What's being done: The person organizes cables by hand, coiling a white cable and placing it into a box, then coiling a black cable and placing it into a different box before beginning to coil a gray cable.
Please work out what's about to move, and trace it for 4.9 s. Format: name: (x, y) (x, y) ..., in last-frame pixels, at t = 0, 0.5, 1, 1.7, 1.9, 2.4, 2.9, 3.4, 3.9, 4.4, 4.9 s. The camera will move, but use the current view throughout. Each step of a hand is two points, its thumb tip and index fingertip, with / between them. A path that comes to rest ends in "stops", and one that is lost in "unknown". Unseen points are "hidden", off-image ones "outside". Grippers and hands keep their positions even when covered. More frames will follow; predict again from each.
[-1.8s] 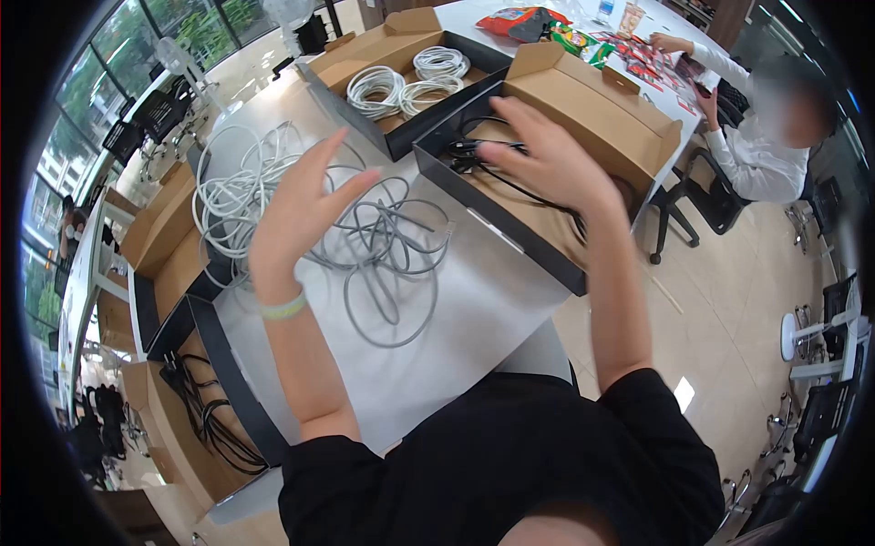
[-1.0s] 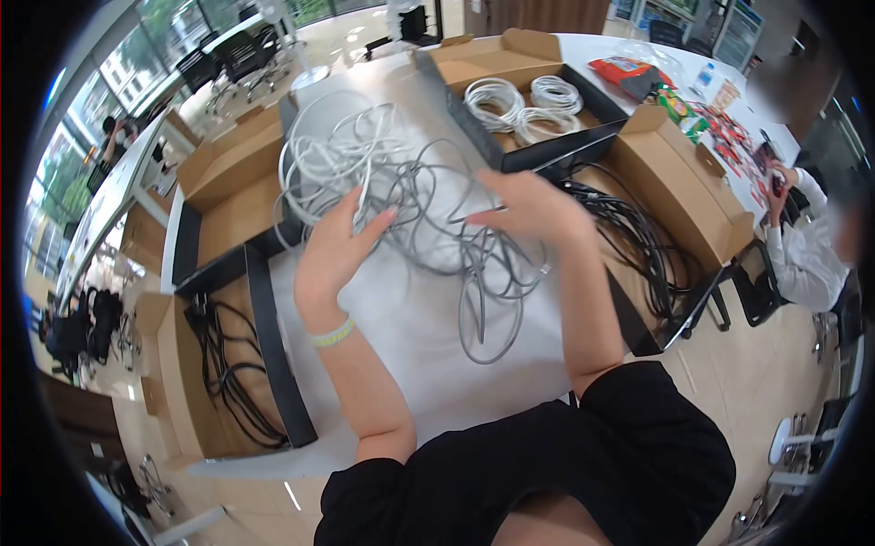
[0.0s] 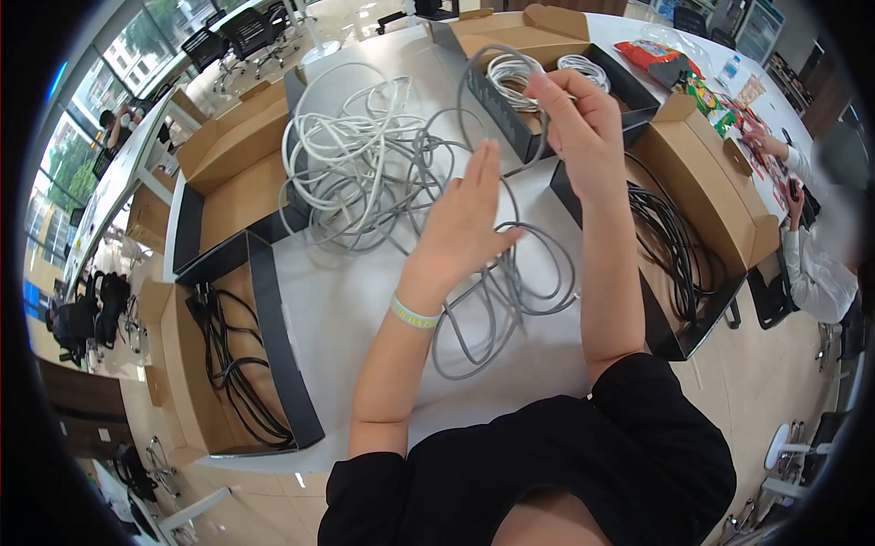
gray cable: (489, 239) (432, 199) (445, 197) (416, 188) (402, 191) (387, 187) (393, 189) (402, 194) (414, 196) (383, 195) (360, 193)
left hand: (523, 231)/(490, 150) (413, 125)/(399, 107) (468, 145)/(414, 95) (325, 108)/(306, 101) (327, 109)/(304, 96) (317, 119)/(292, 101) (330, 112)/(296, 93) (346, 118)/(310, 89) (362, 118)/(333, 82) (277, 120)/(273, 93) (258, 133)/(263, 110)
right hand: (531, 89)/(526, 104) (482, 158)/(490, 115) (502, 155)/(494, 115) (538, 157)/(539, 116) (579, 145)/(606, 163) (583, 136)/(608, 161) (581, 156)/(605, 173) (576, 166)/(601, 168) (528, 174)/(551, 143) (404, 312)/(380, 198) (378, 317)/(357, 192)

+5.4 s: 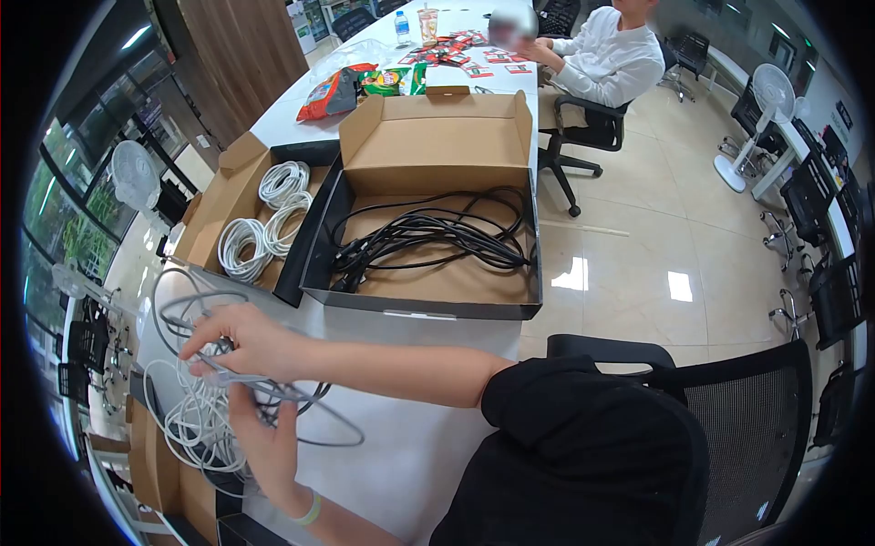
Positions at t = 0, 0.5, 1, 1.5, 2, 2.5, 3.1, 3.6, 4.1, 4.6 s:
gray cable: (243, 369) (250, 358) (246, 383) (256, 393) (264, 382) (268, 387) (270, 377) (276, 374) (260, 370) (266, 368)
left hand: (272, 402)/(237, 374) (261, 380)/(255, 385) (251, 382)/(209, 360) (251, 391)/(243, 370) (282, 390)/(276, 384) (248, 379)/(237, 370) (253, 382)/(244, 372) (293, 386)/(289, 376) (218, 383)/(234, 375) (225, 381)/(229, 378)
right hand: (202, 375)/(192, 352) (242, 348)/(225, 306) (231, 380)/(208, 364) (238, 351)/(216, 348) (228, 319)/(205, 300) (262, 362)/(255, 347) (257, 343)/(246, 326) (257, 351)/(214, 334) (255, 319)/(266, 308) (258, 202)/(224, 192)

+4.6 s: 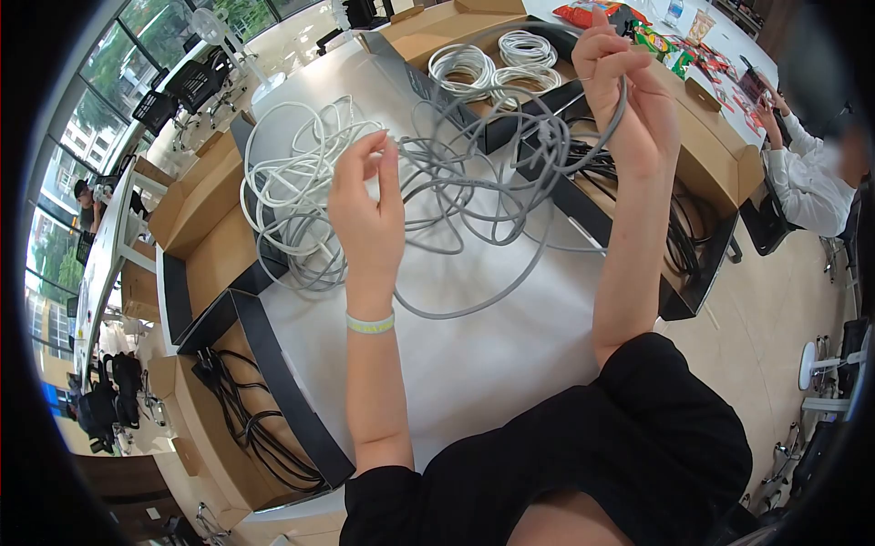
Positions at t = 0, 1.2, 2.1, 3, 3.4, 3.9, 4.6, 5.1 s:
gray cable: (489, 177) (446, 179) (476, 152) (505, 140) (471, 137) (458, 206) (451, 212) (462, 206)
left hand: (410, 159)/(411, 161) (232, 188)/(261, 196) (102, 399)/(119, 425) (106, 419)/(126, 437) (200, 413)/(272, 425) (368, 328)/(387, 357) (315, 357)/(352, 364) (330, 345)/(365, 356)
right hand: (627, 46)/(590, 9) (504, 151)/(473, 120) (526, 115)/(539, 118) (575, 32)/(543, 40) (538, 33)/(519, 35) (467, 213)/(459, 198) (515, 190)/(497, 186) (470, 328)/(466, 330)

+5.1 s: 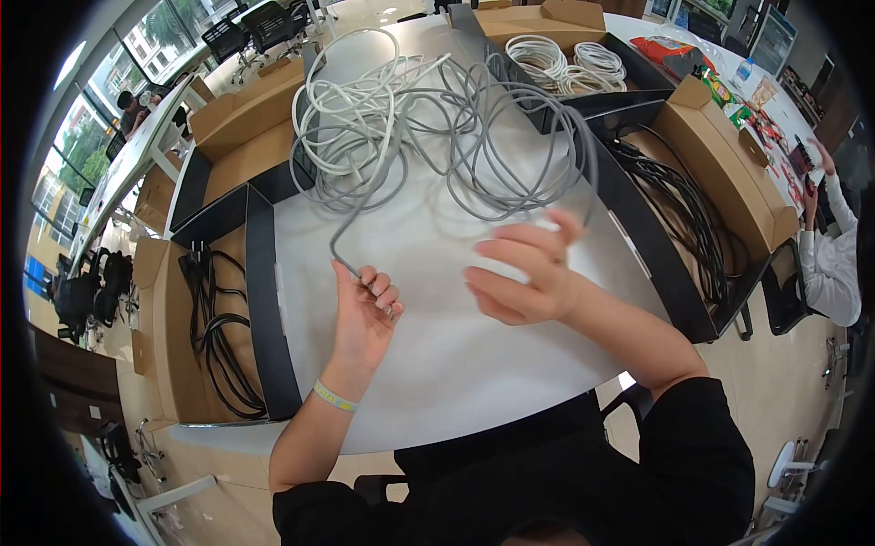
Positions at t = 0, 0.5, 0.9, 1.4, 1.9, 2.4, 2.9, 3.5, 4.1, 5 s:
gray cable: (513, 157) (519, 150) (512, 155) (506, 146) (500, 143) (478, 190) (487, 197) (489, 214) (481, 236) (479, 229)
left hand: (331, 260)/(363, 284) (340, 261)/(375, 253) (351, 262)/(388, 246) (365, 263)/(402, 269) (343, 262)/(376, 242) (365, 270)/(374, 254) (449, 355)/(483, 356) (397, 289)/(445, 287) (381, 274)/(392, 299) (379, 276)/(400, 299)
right hand: (492, 270)/(491, 260) (523, 224)/(507, 200) (503, 217)/(499, 205) (504, 217)/(522, 207) (496, 229)/(503, 223) (471, 321)/(482, 316) (462, 269)/(469, 260) (456, 325)/(446, 316) (489, 227)/(486, 191) (470, 300)/(439, 294)

